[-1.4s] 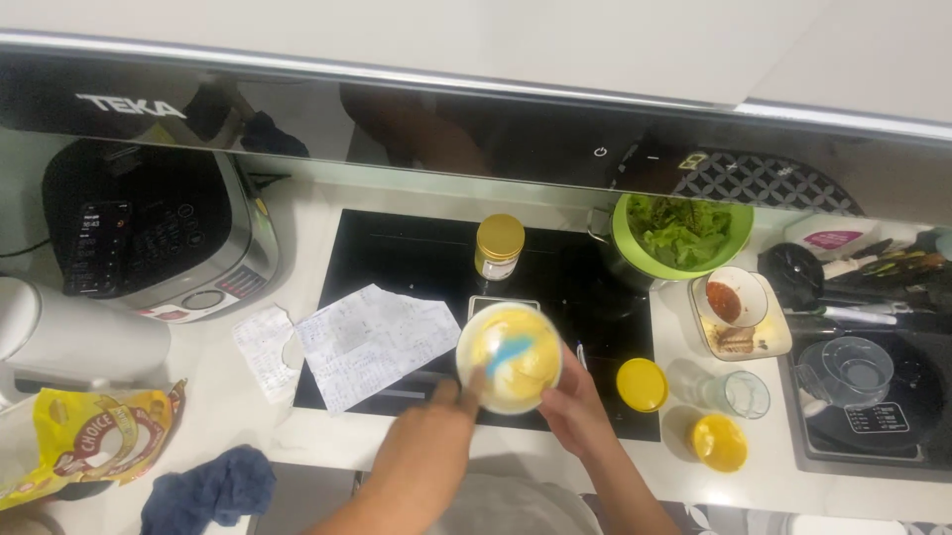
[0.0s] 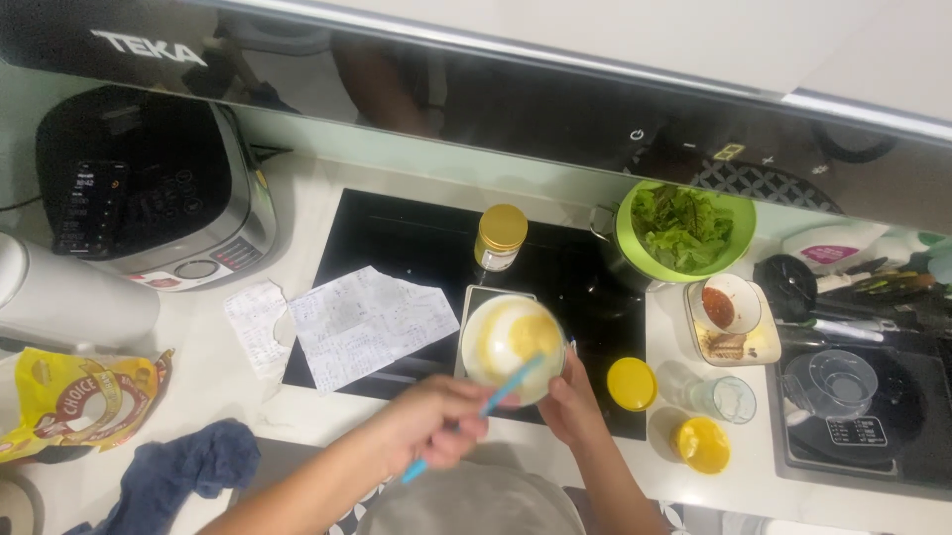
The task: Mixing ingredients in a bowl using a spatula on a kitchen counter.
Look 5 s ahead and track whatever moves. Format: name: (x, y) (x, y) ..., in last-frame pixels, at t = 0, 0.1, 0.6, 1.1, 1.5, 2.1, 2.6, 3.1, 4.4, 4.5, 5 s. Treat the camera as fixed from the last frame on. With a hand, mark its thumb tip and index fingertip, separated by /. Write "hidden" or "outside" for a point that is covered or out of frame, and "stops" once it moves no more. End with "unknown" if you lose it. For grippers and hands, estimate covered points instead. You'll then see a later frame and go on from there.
blue spatula: (479, 412) (476, 384) (488, 364) (482, 349) (485, 378) (473, 359) (464, 358) (482, 375) (482, 350) (481, 393) (475, 390)
left hand: (480, 414)/(504, 417) (471, 397)/(503, 387) (440, 423)/(457, 364) (440, 415)/(455, 357) (439, 414)/(470, 361) (453, 406)/(474, 368) (439, 421)/(463, 376) (449, 400)/(474, 360) (437, 408)/(450, 357) (442, 418)/(466, 368) (434, 425)/(462, 386)
right hand: (552, 384)/(532, 336) (559, 381)/(538, 329) (536, 388)/(538, 335) (521, 398)/(547, 328) (552, 375)/(547, 319) (545, 388)/(544, 323) (533, 390)/(536, 329) (568, 355)/(532, 342) (530, 388)/(536, 320) stops

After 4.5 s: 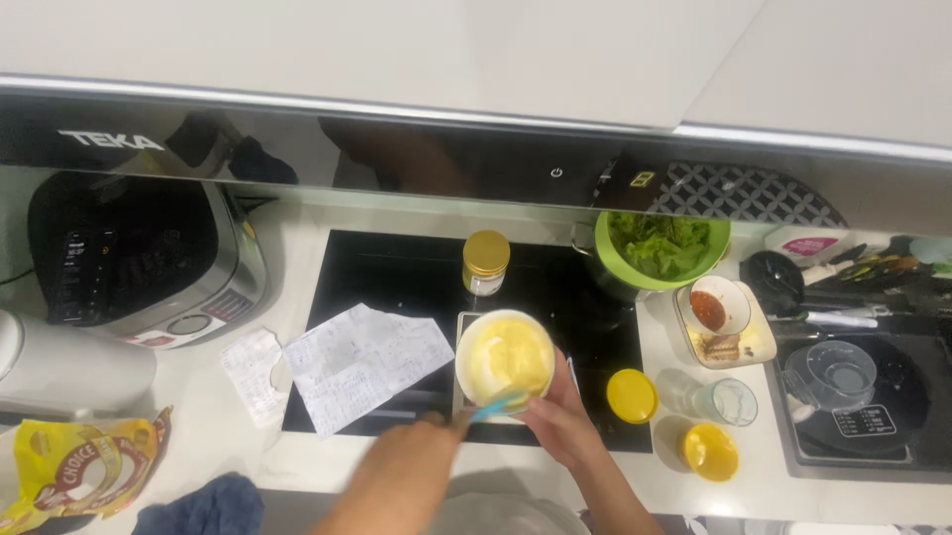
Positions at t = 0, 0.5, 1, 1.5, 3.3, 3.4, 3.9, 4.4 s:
white bowl of yellow mixture: (504, 361) (503, 368) (505, 382) (511, 372) (362, 451) (376, 447) (432, 417) (512, 378)
blue spatula: (474, 416) (469, 413) (449, 371) (452, 391) (368, 520) (311, 511) (393, 421) (489, 372)
left hand: (437, 444)/(459, 392) (429, 452)/(456, 410) (417, 402)/(429, 367) (434, 434)/(454, 428) outside outside (377, 516)/(374, 450) (460, 440)/(470, 407)
right hand: (521, 408)/(531, 336) (521, 412)/(530, 341) (537, 413)/(522, 341) (540, 405)/(536, 341) (453, 486)/(393, 436) (409, 461)/(366, 406) (476, 452)/(456, 371) (551, 419)/(537, 348)

